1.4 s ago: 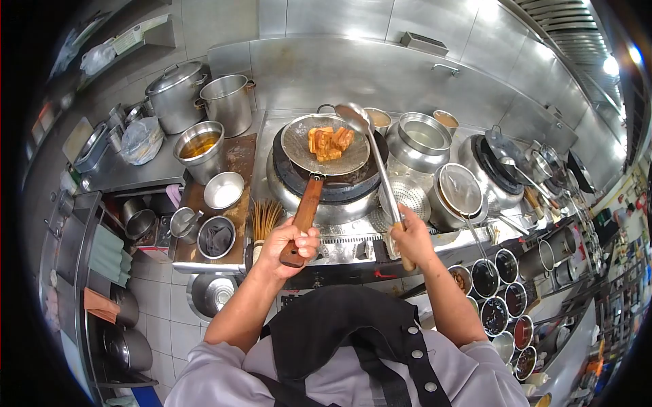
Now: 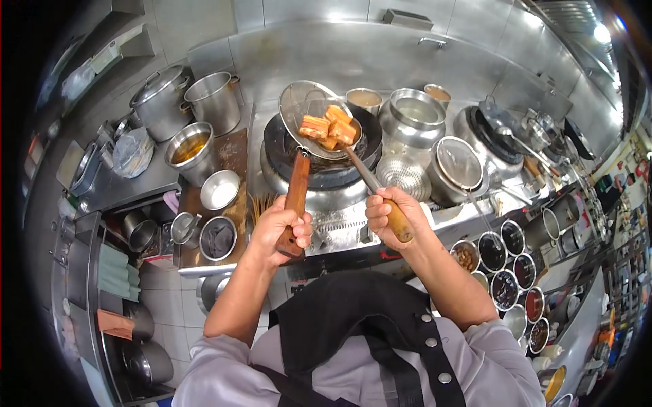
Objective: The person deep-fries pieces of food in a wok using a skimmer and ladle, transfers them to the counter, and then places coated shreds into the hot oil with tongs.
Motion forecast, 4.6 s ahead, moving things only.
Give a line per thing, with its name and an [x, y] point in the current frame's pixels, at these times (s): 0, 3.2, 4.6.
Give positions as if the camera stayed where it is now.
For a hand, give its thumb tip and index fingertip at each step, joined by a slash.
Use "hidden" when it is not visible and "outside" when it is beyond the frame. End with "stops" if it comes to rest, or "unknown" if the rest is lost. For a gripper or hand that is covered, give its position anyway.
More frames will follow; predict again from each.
mesh skimmer with wooden handle: [314, 130] hidden [407, 98]
long steel ladle with wooden grip: [361, 169] hidden [407, 223]
fine mesh strainer with wire handle: [459, 164] [459, 164] [474, 164]

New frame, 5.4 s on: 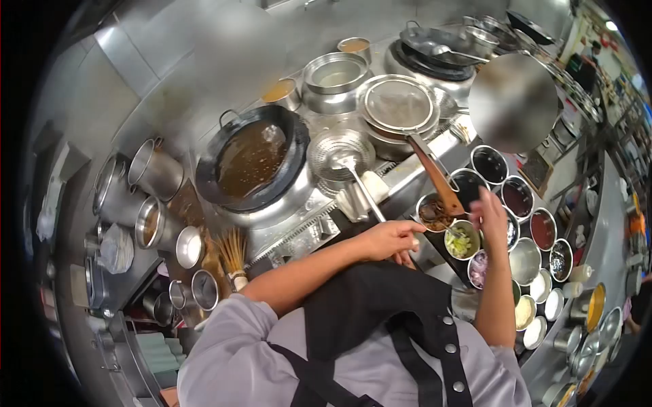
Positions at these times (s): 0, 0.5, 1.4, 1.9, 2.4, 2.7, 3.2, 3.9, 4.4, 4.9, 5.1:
steel bowl for coated shreds: outside outside outside outside [500, 339] [380, 318] [207, 319] [214, 370] [194, 314] [195, 267] [190, 258]
metal tongs: hidden hidden hidden hidden hidden hidden [160, 305] [170, 295] [291, 260] [191, 293] [188, 277]
white flour-coated shreds: outside outside outside outside [498, 339] [377, 318] [208, 319] [215, 370] [195, 314] [195, 270] [191, 261]
left hand: [417, 237]/[422, 228] [275, 192]/[273, 169] unknown
right hand: [483, 193]/[476, 189] [444, 344]/[450, 339] outside outside [491, 361]/[493, 352] [396, 329]/[390, 322] [240, 296]/[247, 291] [180, 280]/[182, 277] [328, 276]/[329, 268] [237, 284]/[229, 270] [230, 259]/[223, 247]

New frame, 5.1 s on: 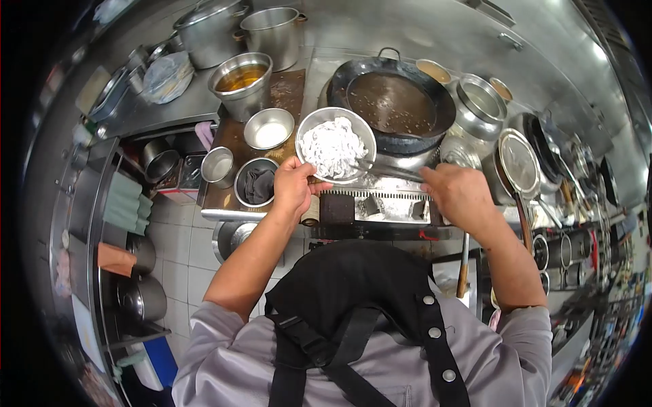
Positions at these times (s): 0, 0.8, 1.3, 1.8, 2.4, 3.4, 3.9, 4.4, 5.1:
steel bowl for coated shreds: [335, 144] [357, 138] [348, 130] [344, 135] [345, 130] [356, 126] [351, 125] [355, 129] [343, 139]
metal tongs: [392, 171] [472, 67] [414, 149] [439, 130] [449, 93] [434, 124] [451, 112] [469, 75] [456, 59]
white flour-coated shreds: [333, 148] [357, 142] [346, 133] [343, 139] [344, 135] [353, 131] [350, 131] [353, 136] [341, 144]
left hand: [314, 163]/[309, 164] [341, 160]/[338, 155] [326, 156]/[324, 151] [325, 159]/[323, 155] [329, 155]/[324, 150] [336, 152]/[334, 147] [332, 151]/[330, 144] [337, 152]/[334, 149] [324, 166]/[320, 167]
right hand: [429, 187]/[429, 171] [489, 80]/[488, 73] [443, 145]/[440, 130] [456, 121]/[451, 107] [477, 101]/[473, 90] [454, 125]/[453, 113] [472, 119]/[468, 103] [489, 90]/[486, 80] [473, 73]/[474, 66]

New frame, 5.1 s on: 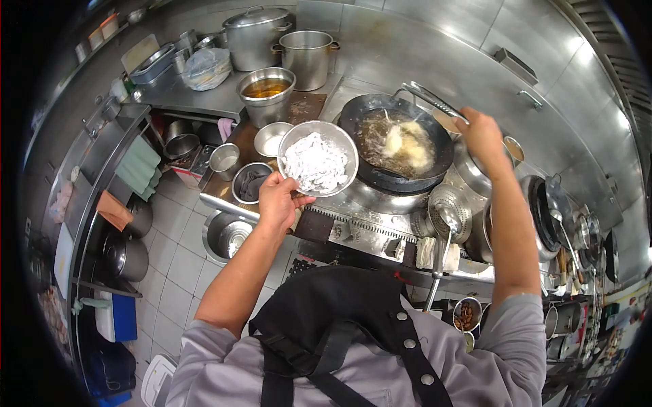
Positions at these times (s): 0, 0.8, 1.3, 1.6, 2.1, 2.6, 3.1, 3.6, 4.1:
steel bowl for coated shreds: [317, 159] [322, 154] [337, 152] [327, 154] [323, 154] [327, 148] [322, 156] [312, 153] [322, 151]
metal tongs: [433, 101] [385, 149] [368, 146] [423, 103] [426, 111] [374, 160] [435, 99] [410, 107] [366, 140]
white flour-coated shreds: [315, 163] [319, 160] [333, 158] [325, 160] [320, 160] [323, 153] [320, 161] [310, 158] [319, 155]
left hand: [296, 177]/[292, 178] [303, 172]/[298, 173] [314, 168]/[310, 165] [307, 170]/[308, 162] [301, 172]/[301, 166] [306, 165]/[305, 160] [302, 173]/[302, 167] [293, 172]/[290, 169] [300, 171]/[295, 170]
right hand: [455, 118]/[459, 111] [421, 158]/[423, 146] [400, 154]/[406, 146] [451, 116]/[451, 109] [444, 125]/[450, 123] [411, 166]/[415, 157] [458, 112]/[458, 107] [424, 116]/[431, 114] [399, 146]/[403, 136]

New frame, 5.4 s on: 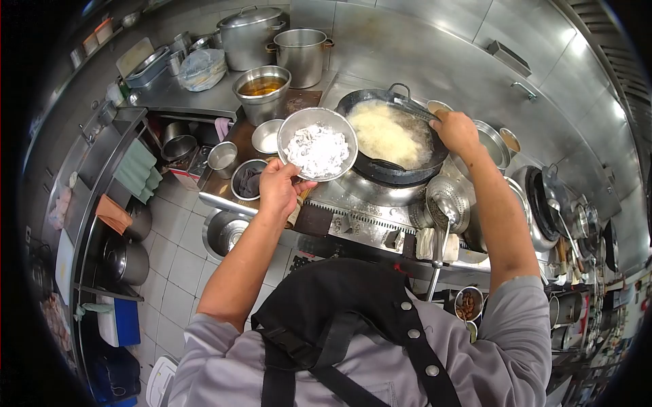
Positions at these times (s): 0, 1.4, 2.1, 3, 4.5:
steel bowl for coated shreds: [317, 144] [338, 140] [351, 138] [331, 144] [347, 145]
metal tongs: [414, 109] [442, 100] [383, 137] [449, 92] [402, 139]
white flour-coated shreds: [316, 151] [336, 146] [347, 145] [330, 150] [343, 152]
left hand: [297, 163]/[294, 160] [318, 158]/[319, 148] [328, 154]/[324, 152] [309, 161]/[311, 155] [325, 161]/[318, 161]
right hand: [433, 123]/[439, 119] [459, 111]/[462, 112] [417, 142]/[420, 136] [465, 108]/[472, 109] [436, 147]/[437, 136]

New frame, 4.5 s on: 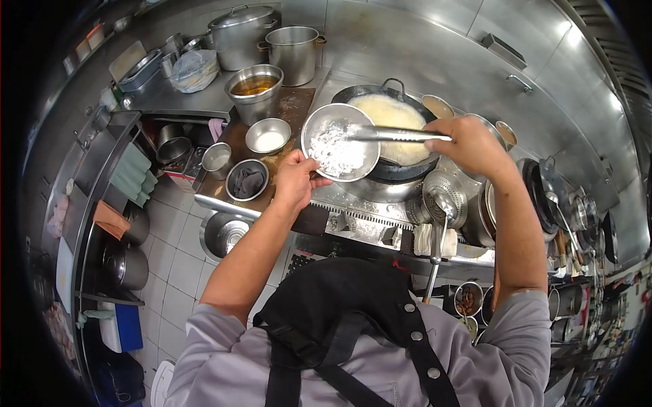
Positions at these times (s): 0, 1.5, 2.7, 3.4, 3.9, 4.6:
steel bowl for coated shreds: [340, 142] [332, 136] [322, 140] [305, 137] [322, 116] [362, 89]
metal tongs: [395, 134] [395, 118] [400, 94] [368, 121] [394, 93] [392, 107]
white flour-coated shreds: [336, 150] [331, 142] [322, 147] [304, 146] [323, 123] [356, 94]
left hand: [318, 159]/[311, 160] [313, 153]/[307, 154] [303, 158]/[302, 155] [287, 161]/[282, 161] [305, 131]/[299, 132] [347, 98]/[349, 93]
right hand: [431, 142]/[432, 130] [432, 130]/[431, 121] [430, 107]/[429, 100] [396, 126]/[401, 118] [419, 106]/[420, 101] [412, 110]/[413, 110]

